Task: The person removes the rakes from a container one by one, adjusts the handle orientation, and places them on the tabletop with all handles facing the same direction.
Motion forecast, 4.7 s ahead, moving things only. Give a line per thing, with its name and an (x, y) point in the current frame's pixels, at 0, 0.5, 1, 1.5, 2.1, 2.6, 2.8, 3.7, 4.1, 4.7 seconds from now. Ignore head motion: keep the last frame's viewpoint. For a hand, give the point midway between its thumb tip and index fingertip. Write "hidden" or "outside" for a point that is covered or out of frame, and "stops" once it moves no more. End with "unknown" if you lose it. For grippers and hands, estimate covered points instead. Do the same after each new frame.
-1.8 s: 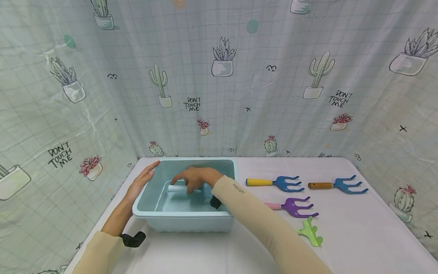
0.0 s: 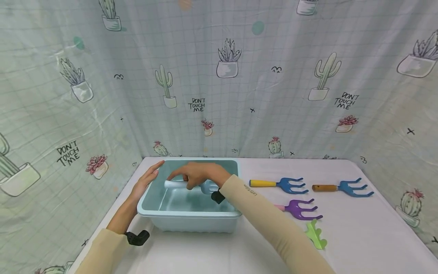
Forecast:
light blue hand rake: (193, 185) (195, 179) (198, 175) (203, 172) (210, 168) (223, 166) (228, 165) (246, 165) (252, 166) (263, 167)
right hand: (177, 185) (177, 180) (179, 174) (184, 171) (192, 166) (203, 164) (207, 163) (225, 163) (231, 165) (243, 165)

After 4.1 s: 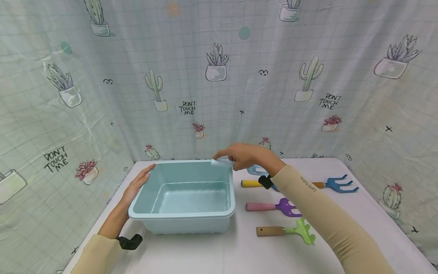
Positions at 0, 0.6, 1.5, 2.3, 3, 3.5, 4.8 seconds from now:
light blue hand rake: (242, 166) (252, 167) (265, 167) (272, 168) (282, 170) (291, 174) (318, 193)
right hand: (222, 165) (234, 165) (246, 166) (254, 166) (264, 168) (272, 171) (300, 189)

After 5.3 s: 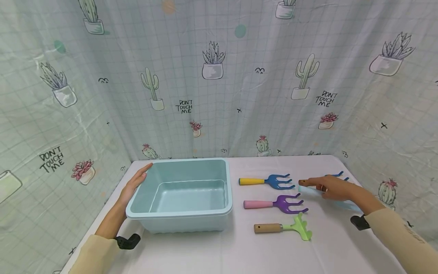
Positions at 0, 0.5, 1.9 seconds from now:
light blue hand rake: (329, 197) (335, 202) (336, 204)
right hand: (312, 191) (322, 201) (324, 200)

